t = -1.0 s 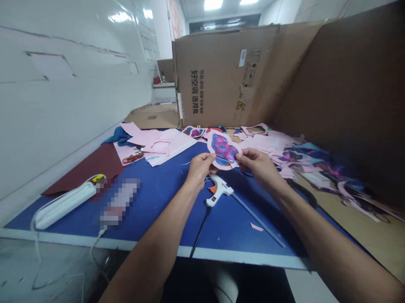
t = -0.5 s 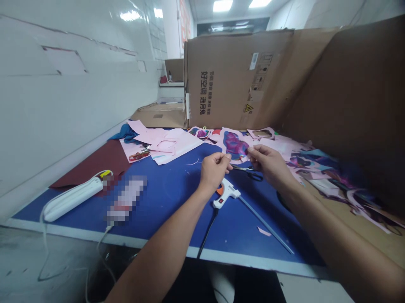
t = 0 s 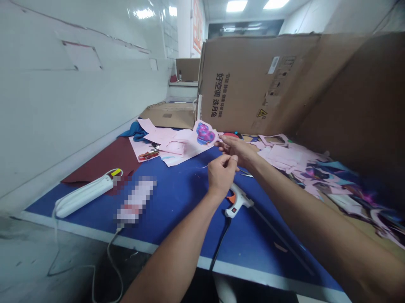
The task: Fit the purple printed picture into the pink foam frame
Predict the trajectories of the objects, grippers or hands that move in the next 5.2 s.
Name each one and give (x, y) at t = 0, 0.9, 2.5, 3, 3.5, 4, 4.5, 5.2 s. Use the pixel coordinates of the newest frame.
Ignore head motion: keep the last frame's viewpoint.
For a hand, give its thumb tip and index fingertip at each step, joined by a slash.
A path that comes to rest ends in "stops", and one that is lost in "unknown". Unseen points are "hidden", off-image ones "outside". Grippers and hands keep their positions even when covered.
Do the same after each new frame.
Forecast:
pink foam frame with purple printed picture: (205, 134) (188, 146) (186, 143) (268, 157) (265, 157) (257, 160) (269, 154) (274, 149)
left hand: (235, 156)/(237, 167) (241, 160)/(240, 168) (186, 148)/(185, 147) (244, 163)/(248, 156) (242, 165)/(237, 149) (245, 166)/(241, 173) (234, 157)/(234, 160) (248, 167)/(241, 171)
right hand: (218, 137)/(222, 141) (268, 223)/(269, 221) (259, 171)/(255, 170) (266, 155)/(257, 163) (260, 164)/(262, 169) (256, 167)/(259, 171) (261, 162)/(262, 168) (264, 160)/(262, 166)

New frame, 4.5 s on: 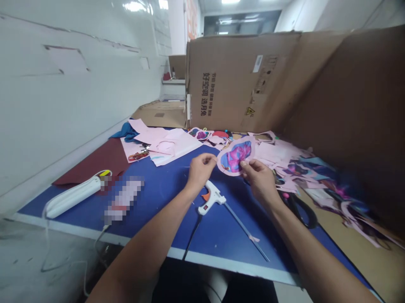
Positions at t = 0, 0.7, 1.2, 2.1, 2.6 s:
left hand: (216, 158)/(216, 160) (228, 167)/(222, 171) (229, 166)/(224, 171) (232, 168)/(226, 173) (232, 168)/(226, 173)

